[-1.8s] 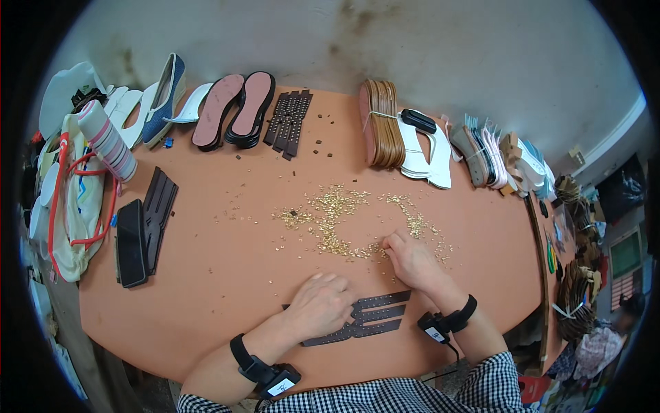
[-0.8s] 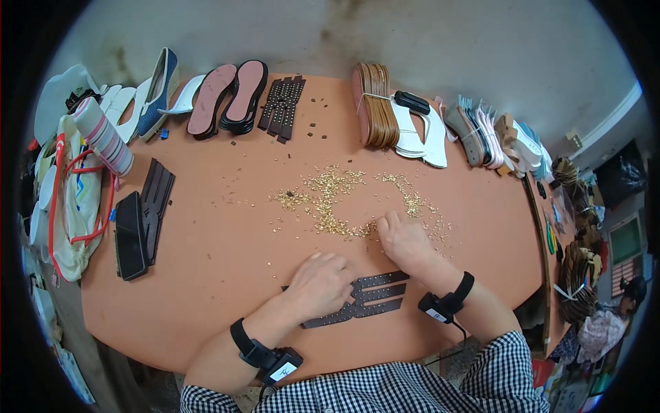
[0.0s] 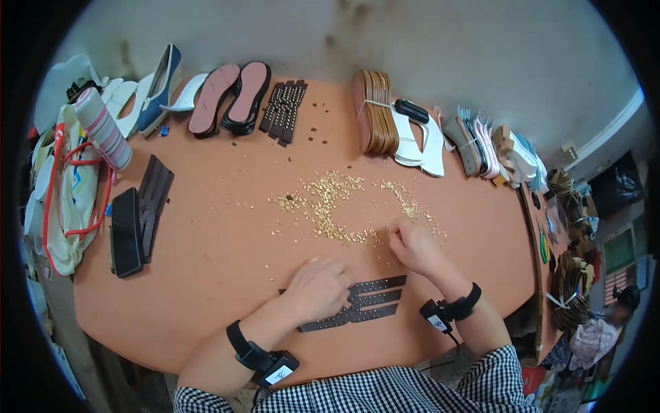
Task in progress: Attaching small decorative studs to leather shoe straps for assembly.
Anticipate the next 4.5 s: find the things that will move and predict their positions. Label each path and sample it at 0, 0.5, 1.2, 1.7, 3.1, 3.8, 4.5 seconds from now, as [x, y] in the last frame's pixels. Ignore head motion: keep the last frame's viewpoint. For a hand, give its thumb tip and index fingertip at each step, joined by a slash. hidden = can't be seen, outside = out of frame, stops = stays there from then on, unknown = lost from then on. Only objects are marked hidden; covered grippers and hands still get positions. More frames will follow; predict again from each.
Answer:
right hand: [392, 238]/[395, 236] [388, 285]/[390, 278] [386, 282]/[388, 277] [385, 284]/[389, 281] [386, 285]/[388, 282] [396, 255]/[394, 254] [389, 229]/[391, 226]

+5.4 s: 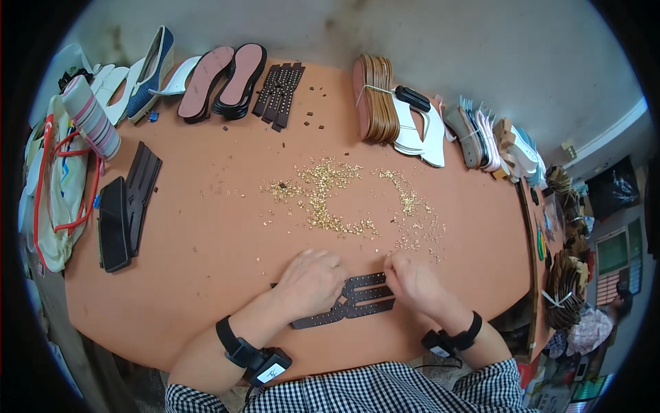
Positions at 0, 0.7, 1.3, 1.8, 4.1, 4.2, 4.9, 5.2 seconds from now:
right hand: [389, 268]/[392, 265] [379, 280]/[380, 273] [377, 278]/[379, 272] [377, 275]/[378, 270] [376, 214]/[377, 209] [376, 213]/[378, 208] [375, 279]/[377, 275] [376, 281]/[378, 276]

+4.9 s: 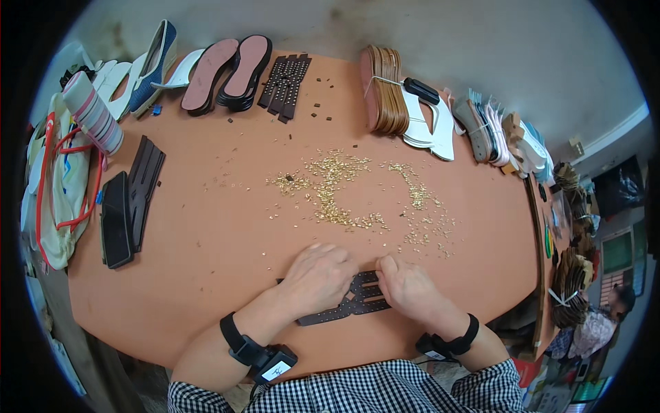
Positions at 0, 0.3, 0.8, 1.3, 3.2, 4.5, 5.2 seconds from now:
left hand: [346, 277]/[350, 272] [346, 277]/[350, 272] [346, 275]/[350, 272] [345, 280]/[347, 275] [345, 276]/[348, 270] [343, 277]/[345, 272] [332, 258]/[335, 252]
right hand: [383, 275]/[385, 270] [384, 276]/[386, 271] [380, 276]/[383, 269] [378, 272]/[380, 267] [380, 277]/[382, 271] [374, 272]/[375, 267] [382, 238]/[382, 238]

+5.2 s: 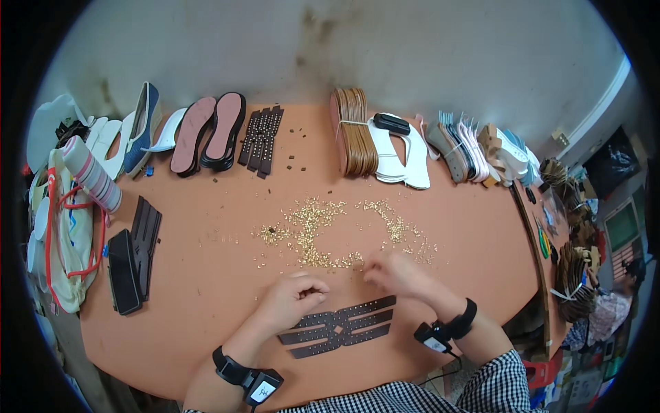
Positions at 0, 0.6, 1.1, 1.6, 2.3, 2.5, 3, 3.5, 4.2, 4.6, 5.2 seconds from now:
left hand: [322, 297]/[325, 291] [324, 295]/[327, 289] [308, 312]/[305, 303] [307, 306]/[303, 302] [310, 304]/[305, 302] [311, 303]/[306, 301] [312, 302]/[307, 301] [312, 303]/[308, 301] [310, 304]/[305, 303] stops
right hand: [369, 274]/[370, 273] [380, 226]/[379, 223] [374, 221]/[376, 222] [366, 303]/[373, 300] [358, 314]/[364, 305] [359, 315]/[365, 307] [359, 315]/[365, 307] [359, 309]/[362, 303] [355, 311]/[359, 306] [394, 254]/[395, 251] [392, 252]/[396, 249]

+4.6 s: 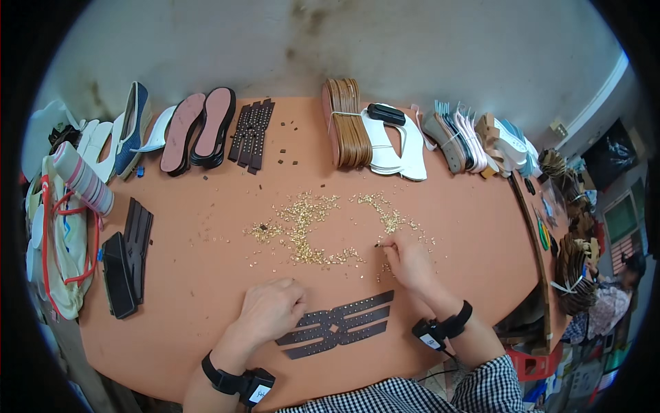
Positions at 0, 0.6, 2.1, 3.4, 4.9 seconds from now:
right hand: [388, 248]/[389, 245] [386, 246]/[390, 243] [349, 309]/[353, 304] [366, 226]/[367, 223] [363, 213]/[363, 210]

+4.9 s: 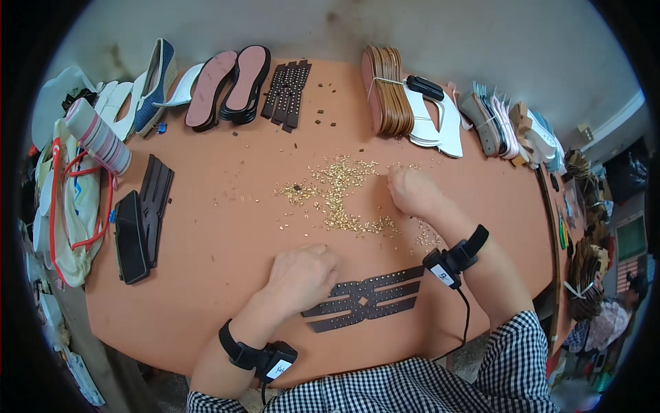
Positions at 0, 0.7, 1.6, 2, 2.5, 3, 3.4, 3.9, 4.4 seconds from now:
right hand: [398, 184]/[397, 181] [395, 189]/[395, 182] [374, 287]/[378, 279] [371, 290]/[374, 278] [369, 282]/[370, 273] [364, 282]/[366, 277] [397, 208]/[399, 202] [394, 192]/[396, 190] [400, 198]/[403, 190]

